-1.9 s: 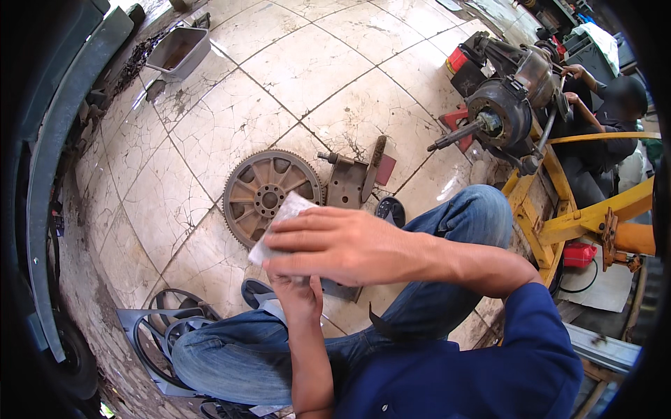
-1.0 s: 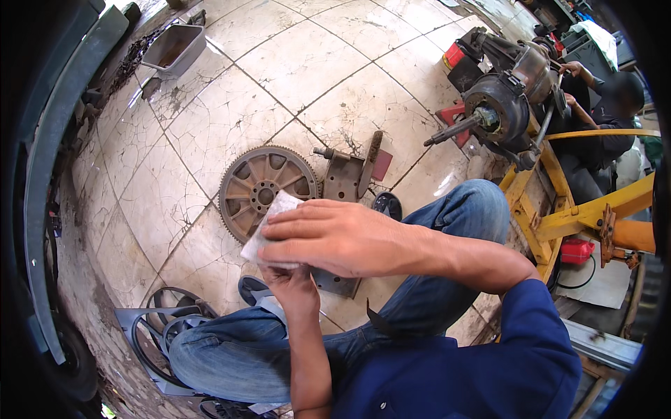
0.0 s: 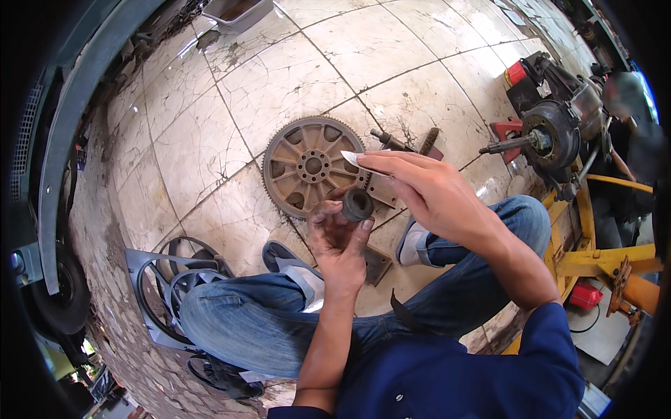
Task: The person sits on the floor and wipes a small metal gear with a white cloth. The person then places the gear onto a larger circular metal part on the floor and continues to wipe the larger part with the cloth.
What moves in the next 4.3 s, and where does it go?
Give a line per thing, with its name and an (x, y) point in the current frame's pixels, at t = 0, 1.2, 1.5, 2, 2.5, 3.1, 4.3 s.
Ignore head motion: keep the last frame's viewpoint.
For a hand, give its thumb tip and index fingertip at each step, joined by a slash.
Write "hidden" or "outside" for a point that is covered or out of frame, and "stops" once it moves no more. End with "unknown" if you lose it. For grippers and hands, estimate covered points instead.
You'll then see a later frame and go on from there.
sandpaper sheet, red with white backing: (352, 158) (341, 191) (338, 198) (344, 182) (341, 185) (347, 182) (340, 186)
left hand: (373, 224)/(336, 204) (338, 225)/(319, 194) (338, 223)/(323, 192) (322, 229)/(317, 192) (318, 231)/(318, 191) (317, 225)/(320, 188) (317, 231)/(322, 194)
right hand: (389, 190)/(362, 161) (368, 232)/(334, 207) (364, 238)/(329, 218) (361, 231)/(327, 206) (360, 236)/(327, 215) (360, 236)/(326, 214) (355, 241)/(324, 215)

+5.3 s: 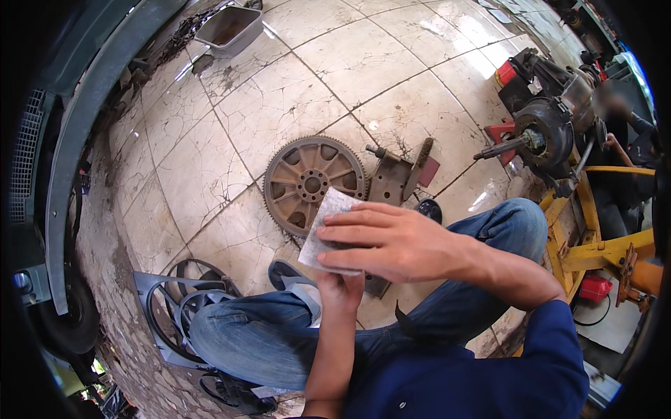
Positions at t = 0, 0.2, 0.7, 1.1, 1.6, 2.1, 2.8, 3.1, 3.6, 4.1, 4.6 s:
sandpaper sheet, red with white backing: (327, 228) (336, 211) (334, 206) (330, 216) (336, 199) (348, 168) (352, 161) (363, 147) (358, 163) stops
small dark cylindrical bushing: hidden hidden hidden hidden hidden (328, 216) (381, 256) (380, 246) (394, 245) stops
rusty metal bracket with pin: (376, 286) (376, 286) (376, 286) (376, 286) (376, 286) (376, 286) (376, 286) (376, 286) (364, 272) (368, 272) (357, 250)
left hand: (319, 252)/(329, 213) (318, 245)/(328, 210) (319, 243)/(329, 207) (319, 250)/(328, 212) (318, 247)/(323, 211) (317, 231)/(315, 208) (385, 263)/(379, 245) (376, 257)/(375, 238) (342, 268)/(325, 255) (345, 263)/(333, 257) (329, 254)/(319, 239)
right hand: (363, 256)/(326, 244) (363, 249)/(331, 232) (363, 247)/(330, 231) (359, 258)/(322, 247) (356, 244)/(324, 225) (380, 185)/(361, 168) (381, 165)/(365, 158) (385, 152)/(370, 146) (381, 164)/(368, 161) stops

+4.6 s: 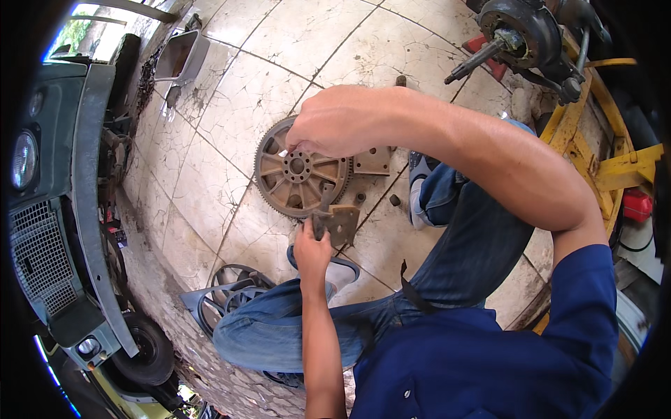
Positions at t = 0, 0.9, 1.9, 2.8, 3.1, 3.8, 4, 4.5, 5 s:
sandpaper sheet, red with white backing: (284, 153) (296, 153) (322, 147) (331, 160) (331, 157) (330, 149) (329, 147) (290, 159) (294, 174)
rusty metal bracket with pin: (337, 223) (306, 199) (309, 205) (318, 208) (327, 204) (336, 203) (338, 199) (323, 216) (348, 233)
left hand: (325, 230)/(313, 217) (317, 206)/(304, 195) (323, 212)/(307, 194) (328, 214)/(317, 198) (329, 216)/(317, 207) (318, 206)/(315, 205) (312, 205)/(314, 201) (305, 211)/(321, 198) (315, 214)/(344, 202)
right hand: (305, 146)/(300, 145) (316, 149)/(300, 148) (332, 181)/(309, 174) (340, 190)/(334, 187) (343, 162)/(338, 160) (334, 136)/(320, 132) (333, 145)/(328, 146) (294, 166)/(288, 165) (307, 183)/(287, 188)

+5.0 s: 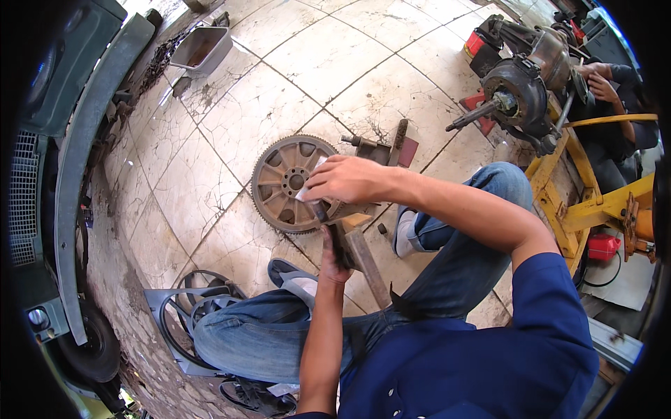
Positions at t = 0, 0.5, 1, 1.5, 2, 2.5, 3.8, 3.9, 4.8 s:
sandpaper sheet, red with white backing: (311, 180) (331, 128) (319, 154) (315, 175) (317, 175) (317, 184) (340, 156) (349, 154) (348, 159)
rusty metal bracket with pin: (352, 243) (323, 204) (313, 208) (324, 206) (317, 204) (322, 205) (322, 192) (325, 190) (331, 191)
left hand: (315, 225)/(342, 219) (305, 209)/(295, 211) (313, 220)/(297, 207) (320, 220)/(309, 209) (312, 216)/(302, 201) (318, 216)/(310, 199) (314, 201)/(308, 192) stops
right hand: (323, 191)/(302, 193) (351, 130)/(332, 124) (344, 153)/(323, 149) (334, 178)/(315, 172) (334, 181)/(313, 173) (339, 186)/(318, 179) (341, 183)/(323, 168) (345, 178)/(329, 162) (349, 176)/(331, 168)

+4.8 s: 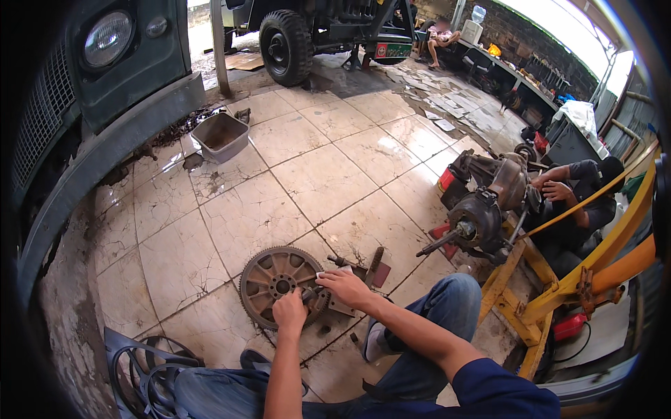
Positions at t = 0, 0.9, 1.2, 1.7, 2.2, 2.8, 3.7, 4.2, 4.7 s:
sandpaper sheet, red with white backing: (333, 273) (329, 275) (323, 277) (322, 280) (325, 279) (328, 281) (323, 292) (318, 284) (334, 295)
right hand: (332, 288)/(318, 279) (328, 288)/(314, 281) (331, 289)/(318, 282) (335, 284)/(320, 280) (336, 286)/(322, 278) (334, 295)/(319, 284) (333, 290)/(322, 287) (327, 284)/(318, 284) (339, 288)/(334, 282)

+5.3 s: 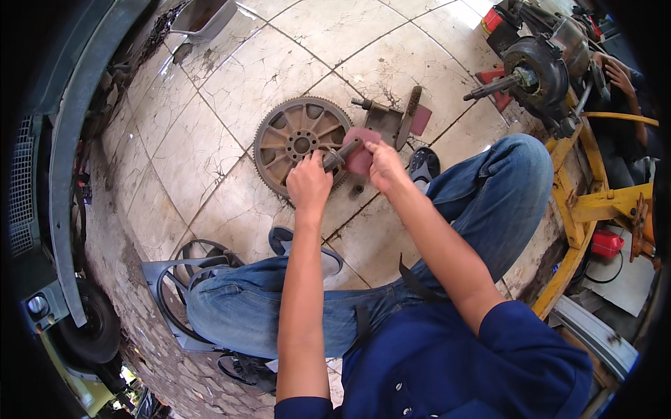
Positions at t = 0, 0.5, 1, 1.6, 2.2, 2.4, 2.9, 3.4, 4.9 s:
sandpaper sheet, red with white backing: (361, 150) (356, 155) (360, 146) (357, 154) (357, 157) (357, 155) (360, 156) (364, 148) (358, 132)
right hand: (364, 144)/(356, 135) (358, 147)/(348, 136) (359, 145)/(350, 139) (356, 148)/(345, 144) (354, 155)/(345, 150) (354, 156)/(343, 149) (364, 149)/(354, 140) (371, 142)/(361, 140) (363, 141)/(358, 136)

